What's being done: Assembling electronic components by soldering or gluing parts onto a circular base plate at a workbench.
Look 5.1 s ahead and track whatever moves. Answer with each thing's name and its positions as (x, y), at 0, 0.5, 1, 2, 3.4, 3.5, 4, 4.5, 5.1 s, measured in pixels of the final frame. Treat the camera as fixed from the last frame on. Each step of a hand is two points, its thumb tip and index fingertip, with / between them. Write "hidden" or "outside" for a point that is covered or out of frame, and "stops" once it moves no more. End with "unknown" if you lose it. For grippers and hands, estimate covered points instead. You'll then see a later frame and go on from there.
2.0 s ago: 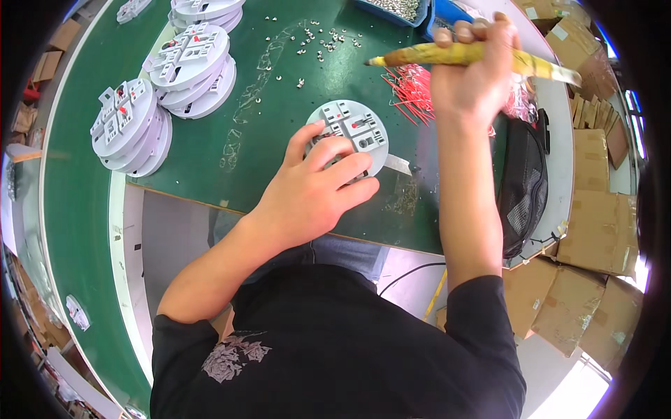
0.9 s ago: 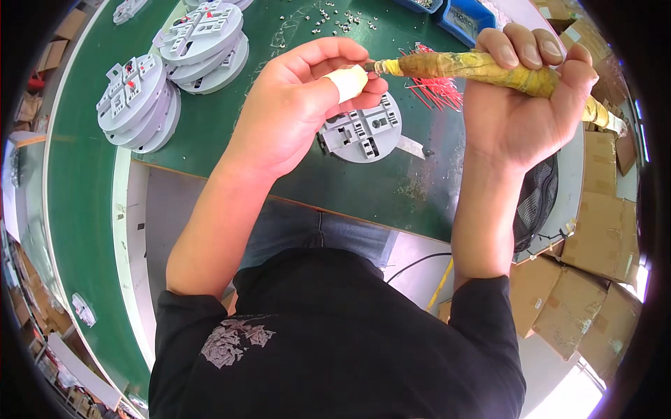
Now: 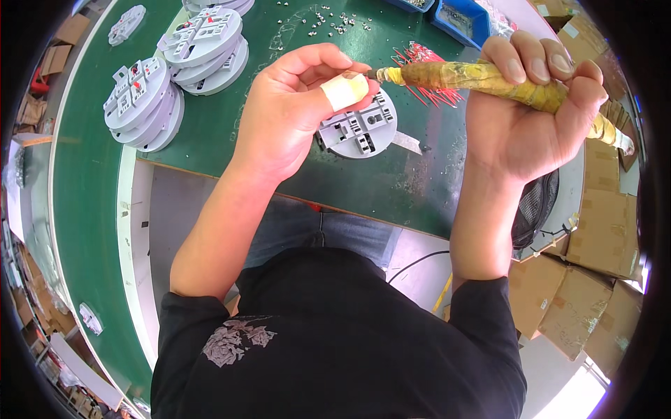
yellow tape-wrapped screwdriver: (507, 83) (502, 97) (493, 120) (450, 53) (413, 115) (404, 111) (420, 101) (423, 100) (424, 116)
round grey base plate: (356, 119) (356, 119) (370, 124) (375, 124) (339, 114) (338, 111) (347, 113) (340, 123) (335, 122)
left hand: (349, 85)/(352, 60) (386, 116)/(367, 51) (378, 163)/(389, 95) (384, 159)/(382, 90) (330, 141)/(316, 48) (331, 142)/(313, 47) (348, 169)/(333, 60) (346, 162)/(337, 64) (329, 161)/(318, 53)
right hand: (594, 88)/(596, 88) (578, 94)/(576, 93) (560, 102)/(542, 89) (430, 14)/(415, 21) (366, 120)/(365, 104) (366, 120)/(363, 104) (374, 123)/(374, 107) (360, 115)/(372, 105) (359, 130)/(369, 125)

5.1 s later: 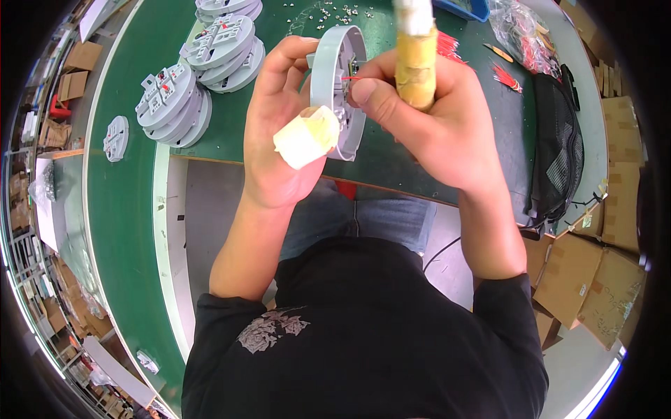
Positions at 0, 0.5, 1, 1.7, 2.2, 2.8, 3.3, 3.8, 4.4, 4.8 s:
yellow tape-wrapped screwdriver: (416, 71) (420, 75) (403, 74) (405, 69) (383, 108) (407, 96) (418, 53) (450, 40) (479, 52) (474, 60)
round grey base plate: (340, 92) (341, 88) (336, 85) (347, 113) (289, 92) (154, 160) hidden hidden hidden (117, 267)
round grey base plate: (116, 138) (116, 138) (116, 138) (116, 138) (116, 138) (116, 138) (116, 138) (115, 198) (113, 146) (325, 69)
left hand: (330, 116)/(313, 36) (321, 122)/(314, 34) (317, 102)/(315, 34) (314, 104)/(329, 57) (263, 104)/(243, 63) (143, 180)/(145, 165) (100, 219)/(87, 213) (114, 209)/(106, 196) (91, 193)/(81, 152) (316, 73)/(286, 27)
right hand: (359, 92)/(369, 88) (354, 82)/(361, 82) (352, 79)/(357, 87) (358, 100)/(367, 103) (373, 130)/(390, 121) (405, 112)/(416, 104) (431, 74)/(440, 70) (446, 59)/(454, 57) (445, 53)/(442, 52) (424, 69)/(417, 59)

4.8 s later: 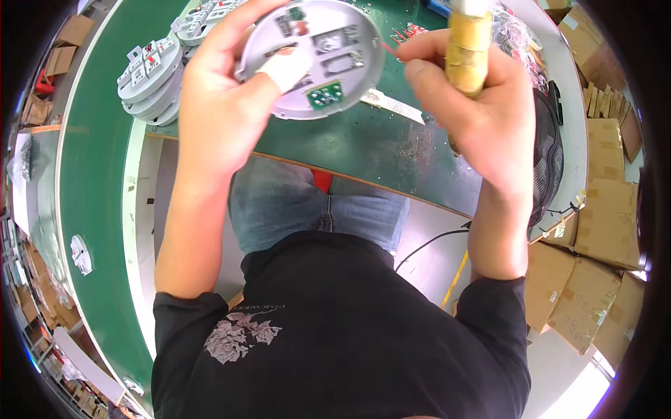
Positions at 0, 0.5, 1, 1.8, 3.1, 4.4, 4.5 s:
yellow tape-wrapped screwdriver: (468, 63) (429, 61) (410, 25) (475, 55) (494, 67) (491, 68) (488, 64)
round grey base plate: (312, 59) (340, 74) (357, 73) (360, 52) (368, 44) stops
short red wire: (389, 48) (372, 64) (368, 75) (390, 46) hidden hidden hidden
left hand: (306, 58)/(282, 10) (340, 71)/(364, 11) (354, 88)/(368, 36) (345, 29)/(344, 6) (403, 80)/(405, 53) (390, 89)/(397, 71) (385, 91)/(393, 70)
right hand: (416, 65)/(410, 56) (394, 82)/(392, 72) (392, 47)/(397, 31) (452, 58)/(451, 44) (562, 52)/(550, 45) (565, 66)/(545, 41) (561, 61)/(539, 36)

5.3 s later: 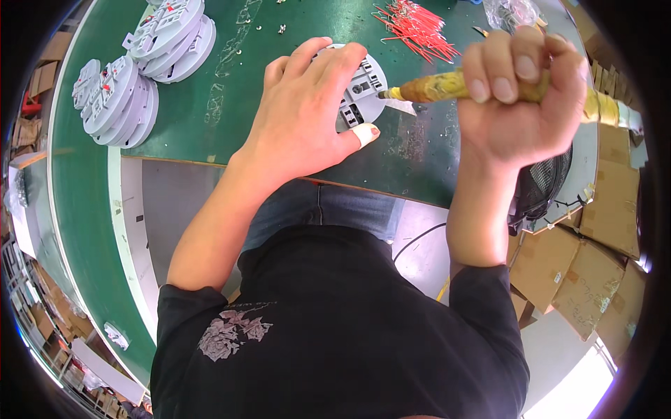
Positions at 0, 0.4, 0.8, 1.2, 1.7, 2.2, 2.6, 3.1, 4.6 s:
yellow tape-wrapped screwdriver: (508, 88) (343, 1) (254, 48) (526, 135) (394, 122) (331, 152) (270, 167) (321, 173) (456, 107)
round grey base plate: (348, 88) (300, 89) (281, 115) (275, 92) (285, 167) (209, 173) (177, 189) (223, 189) (313, 86)
left hand: (363, 123)/(363, 52) (327, 122)/(305, 51) (308, 137)/(275, 69) (328, 143)/(280, 44) (222, 175)/(274, 69) (161, 206)/(200, 79) (152, 239)/(134, 109) (200, 271)/(161, 121) (263, 143)/outside
right hand: (580, 74)/(556, 46) outside (179, 59)/(209, 51) unknown

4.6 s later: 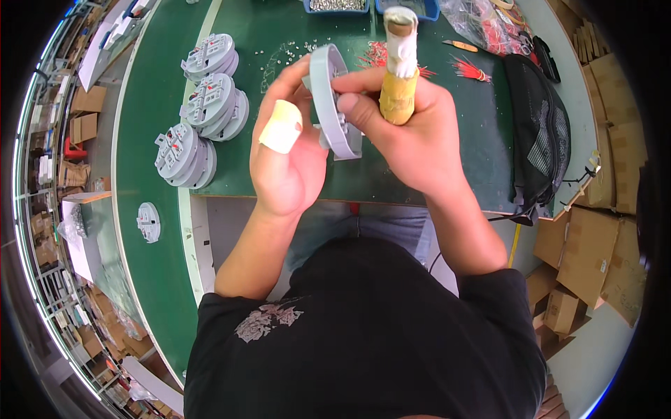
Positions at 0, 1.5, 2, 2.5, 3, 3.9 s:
yellow tape-wrapped screwdriver: (398, 92) (406, 66) (376, 76) (456, 69) (385, 93) (289, 131)
round grey base plate: (335, 102) (151, 281) (158, 307) stops
round grey base plate: (148, 222) (148, 222) (148, 241) (133, 257) (299, 124) (314, 126)
short red wire: hidden hidden hidden (409, 43) (329, 109) hidden
left hand: (303, 110)/(308, 56) (138, 273)/(132, 270) (161, 243)/(145, 234) (130, 257)/(113, 259) (275, 136)/(257, 94) (292, 137)/(286, 104)
right hand: (342, 104)/(337, 88) (404, 83)/(410, 67) (386, 84)/(392, 72) (419, 52)/(416, 54) (344, 117)/(342, 108) (298, 143)/(307, 125)

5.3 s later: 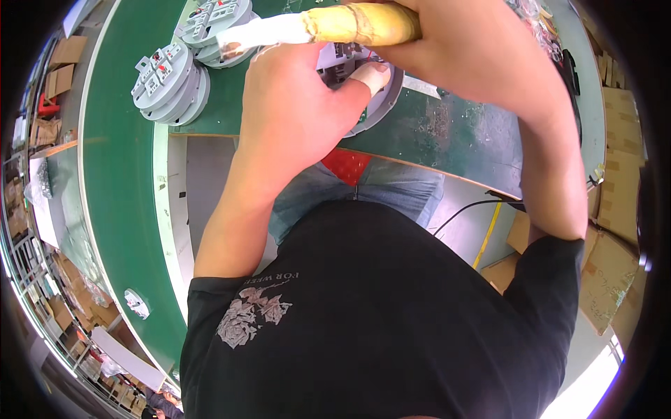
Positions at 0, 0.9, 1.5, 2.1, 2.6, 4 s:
yellow tape-wrapped screwdriver: (356, 24) (419, 64) outside (508, 3) (521, 39) (475, 22)
round grey base plate: (356, 84) (313, 50) (377, 66) (381, 68) (381, 68) (385, 72)
short red wire: (375, 61) (337, 28) hidden hidden hidden hidden
left hand: (372, 76)/(361, 40) (287, 30)/(279, 12) (395, 111)/(403, 97) (360, 9)/(371, 1) (397, 36)/outside (400, 107)/(392, 43)
right hand: (396, 51)/(393, 27) (396, 61)/(382, 34) outside unknown

